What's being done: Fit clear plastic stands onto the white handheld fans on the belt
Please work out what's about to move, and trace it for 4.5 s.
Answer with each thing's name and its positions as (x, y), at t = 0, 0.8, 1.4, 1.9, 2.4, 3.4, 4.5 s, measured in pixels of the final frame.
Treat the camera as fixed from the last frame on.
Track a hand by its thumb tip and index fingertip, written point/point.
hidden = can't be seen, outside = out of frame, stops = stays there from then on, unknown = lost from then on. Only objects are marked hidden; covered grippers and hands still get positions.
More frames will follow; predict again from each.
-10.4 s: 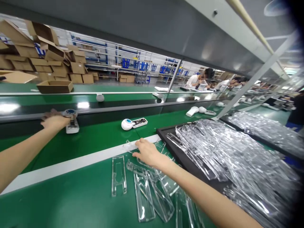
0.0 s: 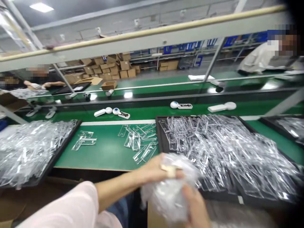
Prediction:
bunch of bagged clear stands: (170, 190) (80, 142) (110, 135) (93, 137) (96, 134) stops
white handheld fan: (103, 112) (103, 112) (103, 112) (103, 112) (103, 110) (102, 103) (103, 108)
clear plastic stand: hidden hidden hidden hidden (121, 124) (66, 106) (89, 109)
left hand: (185, 179)/(181, 172) (81, 125)/(85, 129) (109, 120)/(112, 124) unknown

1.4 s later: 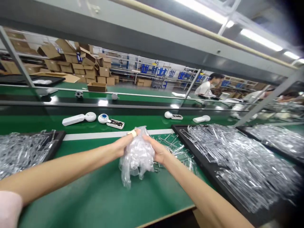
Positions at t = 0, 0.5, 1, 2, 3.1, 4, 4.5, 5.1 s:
bunch of bagged clear stands: (138, 155) (90, 161) (97, 157) stops
white handheld fan: (79, 118) (79, 118) (85, 116) (108, 106) (110, 113) (53, 103) stops
white handheld fan: (111, 121) (111, 121) (111, 121) (111, 121) (111, 121) (111, 121) (114, 120) (119, 118)
clear plastic stand: hidden hidden (133, 126) (95, 99) (112, 113) (48, 109) stops
clear plastic stand: hidden hidden hidden hidden hidden (151, 130) (148, 136) (130, 118)
right hand: (140, 135)/(136, 138) (105, 141)/(109, 139) (142, 141)/(140, 140) (104, 109)/(109, 100) (130, 115)/(132, 120) (150, 132)/(149, 124) (147, 142)/(151, 139) (132, 127)/(132, 117)

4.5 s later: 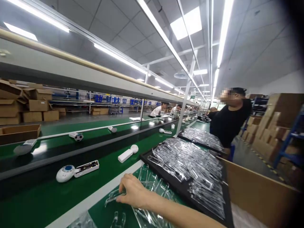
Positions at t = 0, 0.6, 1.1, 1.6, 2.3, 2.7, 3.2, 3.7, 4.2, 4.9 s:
white handheld fan: outside (46, 191) (8, 210) outside outside hidden hidden hidden hidden hidden
white handheld fan: (77, 171) (77, 171) (77, 171) (77, 171) (77, 171) (77, 171) outside outside (54, 175) (78, 166)
clear plastic stand: (115, 195) (79, 195) (31, 212) (16, 213) (27, 193) outside hidden hidden hidden hidden
clear plastic stand: hidden hidden hidden hidden hidden outside outside hidden hidden (63, 188)
right hand: (117, 205)/(120, 195) (87, 199)/(86, 178) (52, 221)/(57, 189) (49, 208)/(55, 176) (63, 159)/(49, 175) (109, 215)/(111, 225) (115, 211)/(118, 192) (77, 185)/(78, 165) (62, 191)/(71, 165) (103, 158)/(95, 170)

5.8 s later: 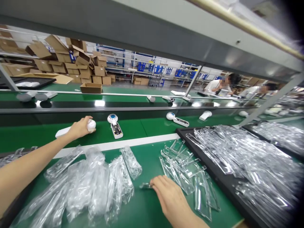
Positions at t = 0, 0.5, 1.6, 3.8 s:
white handheld fan: (78, 129) (121, 122) (133, 123) (99, 122)
clear plastic stand: (148, 186) (152, 139) (135, 133) (100, 126)
left hand: (96, 128)/(92, 118) (121, 101)/(120, 102) (129, 100)/(126, 103) unknown
right hand: (158, 183)/(152, 187) (146, 138)/(150, 131) (137, 133)/(139, 116) (175, 132)/(171, 126)

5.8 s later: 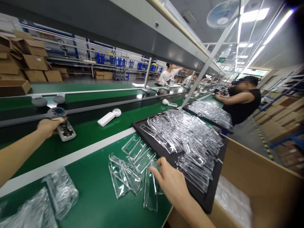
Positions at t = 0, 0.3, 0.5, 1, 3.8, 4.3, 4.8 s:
bunch of bagged clear stands: (38, 206) (38, 206) (38, 206) (38, 206) (38, 206) (38, 206) outside
white handheld fan: (109, 117) (109, 117) (106, 114) (99, 114) (14, 143) outside outside
clear plastic stand: (151, 187) (148, 177) (146, 167) (140, 151) (19, 150) (3, 150) (3, 150)
right hand: (149, 163)/(155, 164) (147, 168)/(150, 155) (146, 171)/(149, 153) (141, 153)/(143, 141) unknown

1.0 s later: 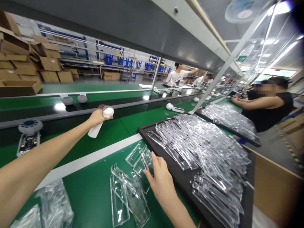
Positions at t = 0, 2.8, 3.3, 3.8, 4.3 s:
bunch of bagged clear stands: (45, 209) (45, 209) (45, 209) outside outside
white handheld fan: (101, 121) (19, 143) (4, 143) stops
clear plastic stand: (147, 165) (24, 150) (9, 150) stops
left hand: (114, 118)/(108, 107) (33, 142)/(18, 147) outside outside outside

